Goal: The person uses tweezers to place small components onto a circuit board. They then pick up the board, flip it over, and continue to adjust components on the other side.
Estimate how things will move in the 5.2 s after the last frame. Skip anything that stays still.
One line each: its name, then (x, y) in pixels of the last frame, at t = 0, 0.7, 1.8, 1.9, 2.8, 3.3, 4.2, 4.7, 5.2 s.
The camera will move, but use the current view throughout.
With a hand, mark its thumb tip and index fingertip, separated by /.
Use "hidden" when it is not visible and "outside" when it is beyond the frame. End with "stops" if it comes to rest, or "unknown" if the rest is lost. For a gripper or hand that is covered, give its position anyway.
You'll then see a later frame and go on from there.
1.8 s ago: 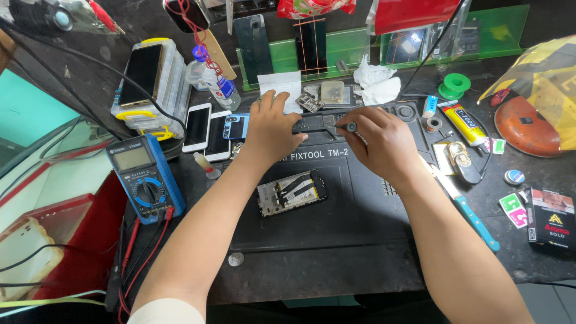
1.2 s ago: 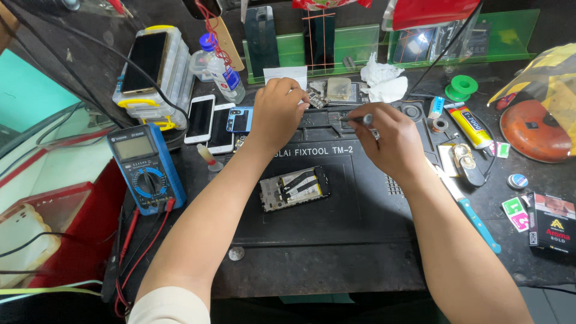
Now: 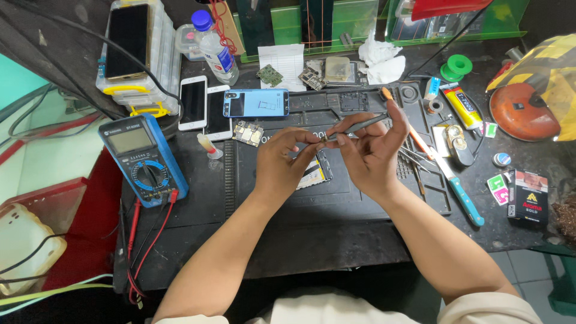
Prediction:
grey precision screwdriver: (364, 124) (345, 132) (353, 144) (349, 143) (324, 148) hidden hidden (342, 118) (383, 99)
left hand: (318, 143)/(317, 142) (315, 144)/(312, 143) (314, 190)/(307, 155) (311, 192)/(306, 157) (311, 191)/(303, 156) (309, 190)/(304, 155) (310, 191)/(304, 156) (318, 186)/(306, 151) (305, 121)/(303, 100)
right hand: (341, 138)/(391, 101) (332, 140)/(371, 109) (341, 154)/(377, 122) (337, 156)/(369, 124) (319, 155)/(321, 139) (327, 149)/(336, 150) (334, 156)/(340, 160) (342, 121)/(341, 117) (363, 98)/(369, 90)

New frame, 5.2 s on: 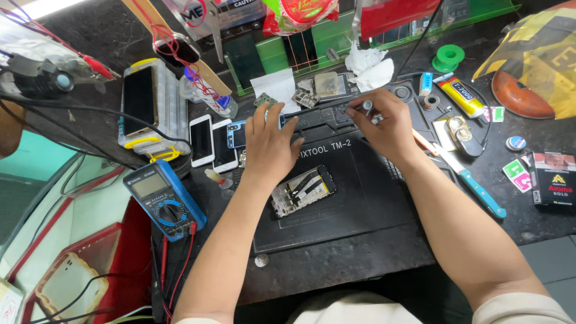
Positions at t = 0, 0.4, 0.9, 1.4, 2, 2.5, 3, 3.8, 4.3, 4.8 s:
grey precision screwdriver: (367, 108) (360, 115) (359, 115) (355, 104) (333, 135) (334, 130) (347, 118) (337, 160) (326, 172) hidden
left hand: (300, 140)/(294, 121) (299, 137)/(296, 118) (295, 135)/(296, 123) (299, 125)/(296, 127) (304, 158)/(300, 157) (302, 155)/(297, 153) (299, 170)/(294, 170) (313, 205)/(301, 176) stops
right hand: (349, 110)/(352, 102) (352, 113)/(351, 110) (351, 109)/(344, 105) (343, 119)/(366, 76) (321, 151)/(355, 107) (320, 147)/(353, 103) (339, 128)/(366, 95) (328, 174)/(347, 137) (323, 180)/(327, 158) (325, 179)/(326, 173)

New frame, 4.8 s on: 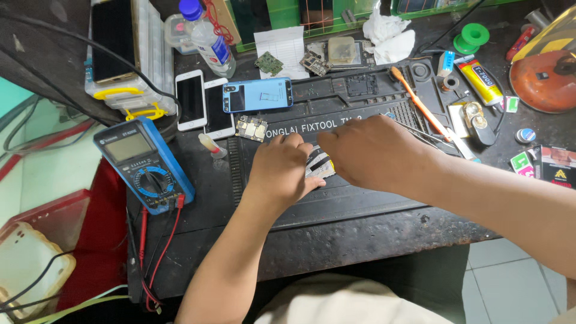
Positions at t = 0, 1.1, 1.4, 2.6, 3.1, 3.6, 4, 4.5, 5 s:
grey precision screwdriver: hidden hidden hidden (404, 97) (403, 98) (399, 98) (399, 75) (384, 106) (380, 108)
left hand: (320, 182)/(305, 154) (316, 183)/(305, 149) (316, 183)/(305, 149) (315, 109)/(314, 92) (312, 99)/(316, 83) (318, 88)/(317, 78) (318, 95)/(323, 92) (313, 123)/(328, 132) (321, 127)/(334, 136)
right hand: (338, 156)/(341, 149) (351, 153)/(355, 156) (358, 150)/(362, 155) (383, 87)/(383, 76) (387, 90)/(388, 85) (382, 91)/(383, 85) (400, 77)/(389, 68) (360, 122)/(432, 70) (358, 125)/(423, 77)

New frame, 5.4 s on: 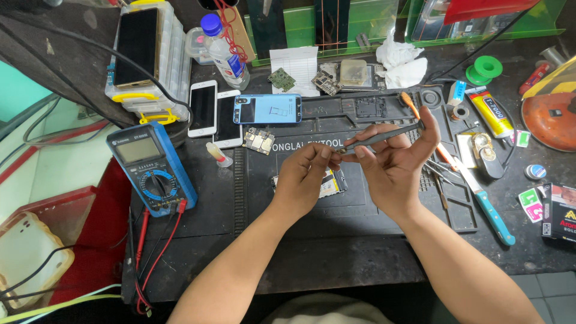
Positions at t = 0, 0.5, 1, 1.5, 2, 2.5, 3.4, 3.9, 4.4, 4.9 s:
grey precision screwdriver: (384, 136) (378, 135) (379, 143) (369, 166) (360, 176) hidden hidden hidden hidden (400, 104)
left hand: (324, 150)/(338, 159) (316, 144)/(334, 143) (315, 160)/(314, 156) (324, 205)/(312, 164) (325, 201)/(311, 166) (320, 201)/(311, 167) (319, 200)/(311, 167) (318, 200)/(310, 165) (319, 201)/(311, 167) (332, 171)/(318, 152)
right hand: (361, 149)/(426, 110) (358, 145)/(422, 109) (365, 159)/(413, 120) (357, 177)/(387, 147) (350, 186)/(372, 160) (342, 188)/(356, 179) (357, 184)/(363, 180) (365, 187)/(372, 185) (348, 185)/(359, 187) (387, 110)/(389, 98)

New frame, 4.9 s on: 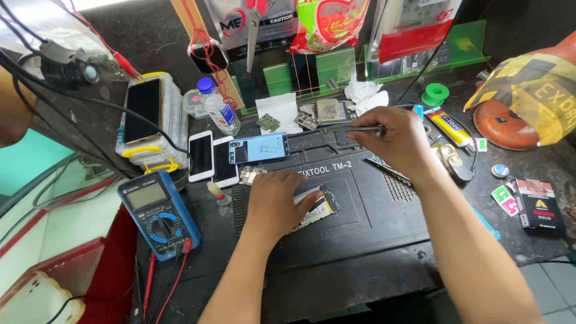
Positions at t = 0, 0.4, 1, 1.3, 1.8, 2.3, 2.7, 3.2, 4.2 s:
grey precision screwdriver: (364, 129) (375, 142) (367, 148) (368, 146) (367, 146) (350, 144) (349, 152) (347, 156) (343, 158)
left hand: (319, 193)/(305, 178) (305, 154)/(304, 140) (306, 153)/(306, 145) (301, 145)/(299, 143) (303, 137)/(301, 138) (318, 175)/(312, 176) (313, 177)/(309, 179) stops
right hand: (355, 135)/(355, 125) (362, 135)/(362, 131) (361, 140)/(361, 138) (361, 140)/(360, 136) (363, 138)/(360, 134) (339, 160)/(367, 115) (331, 173)/(377, 128) (332, 173)/(376, 133) (330, 175)/(369, 138)

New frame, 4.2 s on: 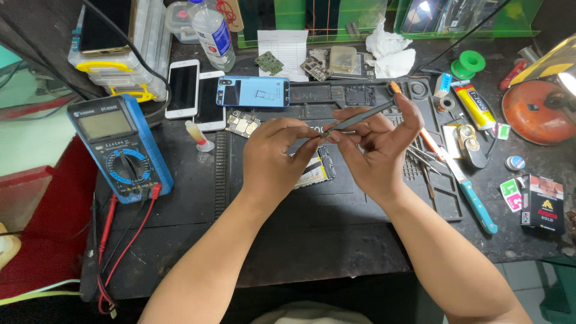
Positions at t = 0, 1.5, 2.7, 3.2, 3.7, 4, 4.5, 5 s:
grey precision screwdriver: (359, 118) (368, 106) (369, 102) (354, 119) (346, 125) (343, 127) hidden hidden
left hand: (317, 135)/(315, 135) (331, 140)/(327, 131) (312, 142)/(314, 141) (320, 198)/(316, 159) (325, 209)/(325, 165) (324, 209)/(323, 166) (319, 209)/(324, 162) (319, 209)/(322, 162)
right hand: (337, 137)/(400, 97) (350, 125)/(409, 80) (362, 113)/(390, 83) (338, 138)/(384, 93) (334, 142)/(369, 102) (333, 144)/(363, 106) (321, 132)/(344, 128) (330, 133)/(335, 131)

